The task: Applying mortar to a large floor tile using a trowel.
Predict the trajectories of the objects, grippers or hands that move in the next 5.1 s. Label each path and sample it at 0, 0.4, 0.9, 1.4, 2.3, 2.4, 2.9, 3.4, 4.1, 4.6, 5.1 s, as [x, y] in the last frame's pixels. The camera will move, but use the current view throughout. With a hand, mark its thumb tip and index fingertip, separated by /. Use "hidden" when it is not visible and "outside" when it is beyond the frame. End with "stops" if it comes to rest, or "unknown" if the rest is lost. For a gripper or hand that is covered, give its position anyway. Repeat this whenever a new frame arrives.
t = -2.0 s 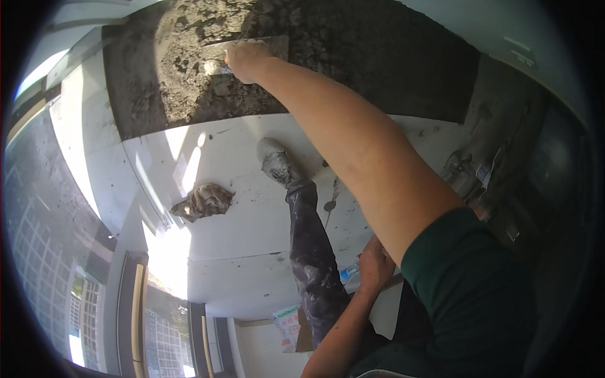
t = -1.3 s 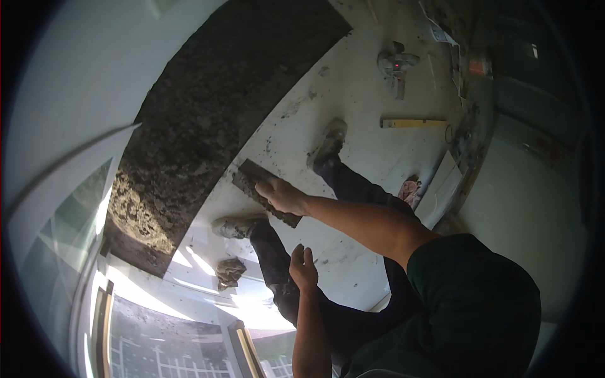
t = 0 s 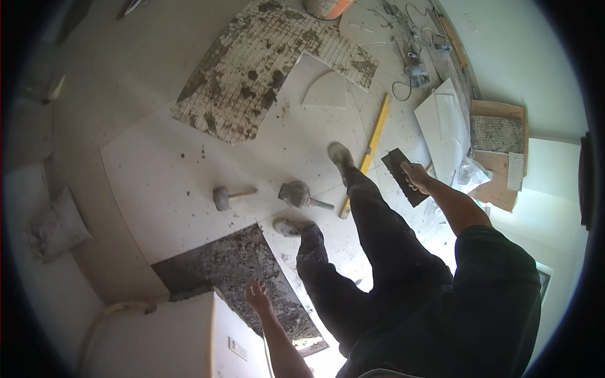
rectangular steel trowel with orange handle: [406, 177] [330, 76] [293, 11] [288, 9] [264, 61] [270, 43] [278, 77] [245, 67] [268, 91] [231, 105] [231, 109]
left hand: [253, 281]/[254, 279] [241, 187]/[238, 188] [220, 157]/[223, 171] [219, 162]/[230, 158] [218, 152]/[226, 164] [219, 152]/[225, 165] [227, 144]/[225, 160] [233, 147]/[232, 158] [221, 124]/[202, 128] [234, 109]/[213, 115] [227, 112]/[219, 115]
right hand: [401, 163]/[404, 174] [329, 65]/[329, 74] [289, 2]/[292, 10] [279, 3]/[285, 9] [274, 66]/[278, 64] [275, 49]/[281, 50] [279, 82]/[287, 87] [245, 75]/[252, 72] [271, 96]/[275, 103] [233, 107]/[241, 112] [241, 109]/[247, 115]

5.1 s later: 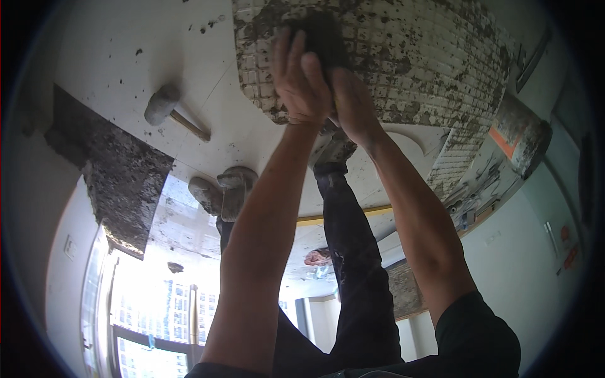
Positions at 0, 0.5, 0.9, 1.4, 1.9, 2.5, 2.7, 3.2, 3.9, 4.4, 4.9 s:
rectangular steel trowel with orange handle: [326, 49] [354, 144] [228, 191] [115, 211] [156, 197] [397, 113] [384, 117] [241, 154] [182, 209] [161, 175] [180, 160]
left hand: [315, 55]/[301, 32] [347, 152]/[335, 128] [215, 207]/[197, 193] [113, 207]/[111, 196] [174, 226]/[171, 220] [297, 117]/[285, 80] [329, 128]/[332, 107] [204, 161]/[197, 152] [207, 275]/[207, 267] [207, 291]/[209, 282] [168, 284]/[169, 270]
right hand: [333, 75]/[325, 85] [375, 165]/[357, 178] [243, 212]/[252, 215] [115, 222]/[126, 217] [155, 211]/[167, 205] [406, 109]/[391, 122] [379, 134]/[377, 126] [245, 186]/[262, 179] [166, 200]/[185, 204] [155, 175]/[170, 180] [173, 173]/[185, 167]

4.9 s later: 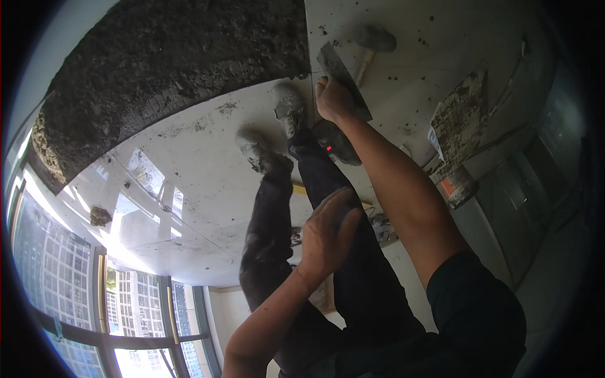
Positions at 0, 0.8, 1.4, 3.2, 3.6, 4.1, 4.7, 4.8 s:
rectangular steel trowel with orange handle: [344, 81] [316, 95] [290, 71] [256, 5] outside [179, 3] [104, 116] [99, 114]
left hand: [354, 212]/[345, 193] [313, 212]/[310, 199] [311, 206]/[311, 194] [319, 207]/[320, 194] [316, 208]/[318, 193] [322, 221]/[324, 197] [307, 252]/[318, 233] [301, 252]/[312, 234]
right hand: [317, 82]/[323, 87] [292, 100]/[304, 100] [280, 96]/[294, 90] [228, 32]/[244, 26] [183, 2]/outside [166, 33]/[176, 21] [103, 129]/[118, 123] [98, 127]/[113, 121]

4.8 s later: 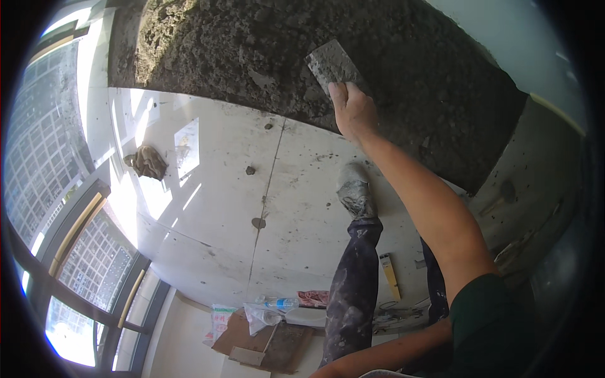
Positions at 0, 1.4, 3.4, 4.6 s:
rectangular steel trowel with orange handle: [338, 74] [356, 56] [382, 95] [448, 143]
left hand: [473, 316]/[479, 306] [477, 337]/[493, 334] [488, 285]/[507, 278] [480, 316]/[486, 304]
right hand: [329, 86]/[338, 98] [352, 66]/[357, 85] [378, 112]/[387, 110] [433, 155]/[436, 155]

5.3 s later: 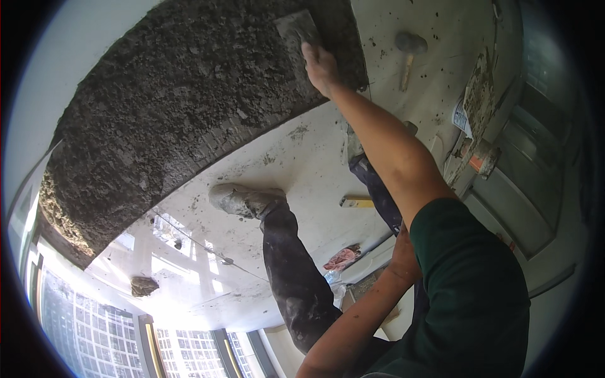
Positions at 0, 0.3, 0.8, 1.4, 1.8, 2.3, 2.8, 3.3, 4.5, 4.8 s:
rectangular steel trowel with orange handle: [304, 49] [299, 100] [335, 101] [357, 121] [356, 102] [337, 113] [203, 157] [261, 133] [287, 102] [252, 101]
left hand: [439, 242]/[441, 220] [425, 250]/[430, 236] [433, 258]/[432, 235] [432, 265]/[433, 244] [430, 255]/[433, 236] [453, 253]/[454, 233] [467, 255]/[472, 232] [470, 257]/[471, 223] [473, 246]/[465, 217] [466, 246]/[459, 221]
right hand: [302, 45]/[305, 56] [305, 83]/[297, 100] [346, 84]/[336, 101] [365, 108]/[352, 116] [363, 88]/[351, 92] [329, 112]/[330, 116] [208, 189]/[212, 177] [255, 159]/[262, 149] [286, 127]/[291, 114] [260, 135]/[262, 119]

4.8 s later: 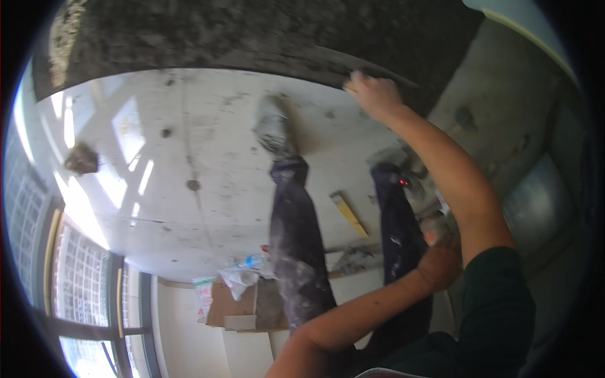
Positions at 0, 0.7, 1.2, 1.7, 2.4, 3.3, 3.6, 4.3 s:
rectangular steel trowel with orange handle: [367, 68] [138, 3] [138, 3] [138, 3] [138, 3] [138, 3] hidden hidden
left hand: [456, 269]/[455, 250] [443, 265]/[449, 252] [388, 217]/[384, 198] [277, 258]/[267, 243] [364, 313]/[355, 286] [387, 310]/[387, 302] [442, 257]/[441, 248] [411, 272]/[416, 263]
right hand: [353, 95]/[363, 86] [160, 73]/[187, 35] [403, 207]/[406, 200] [418, 271]/[405, 261] [341, 325]/[329, 328] [360, 304]/[354, 303] [396, 289]/[391, 287] [414, 220]/[418, 218]

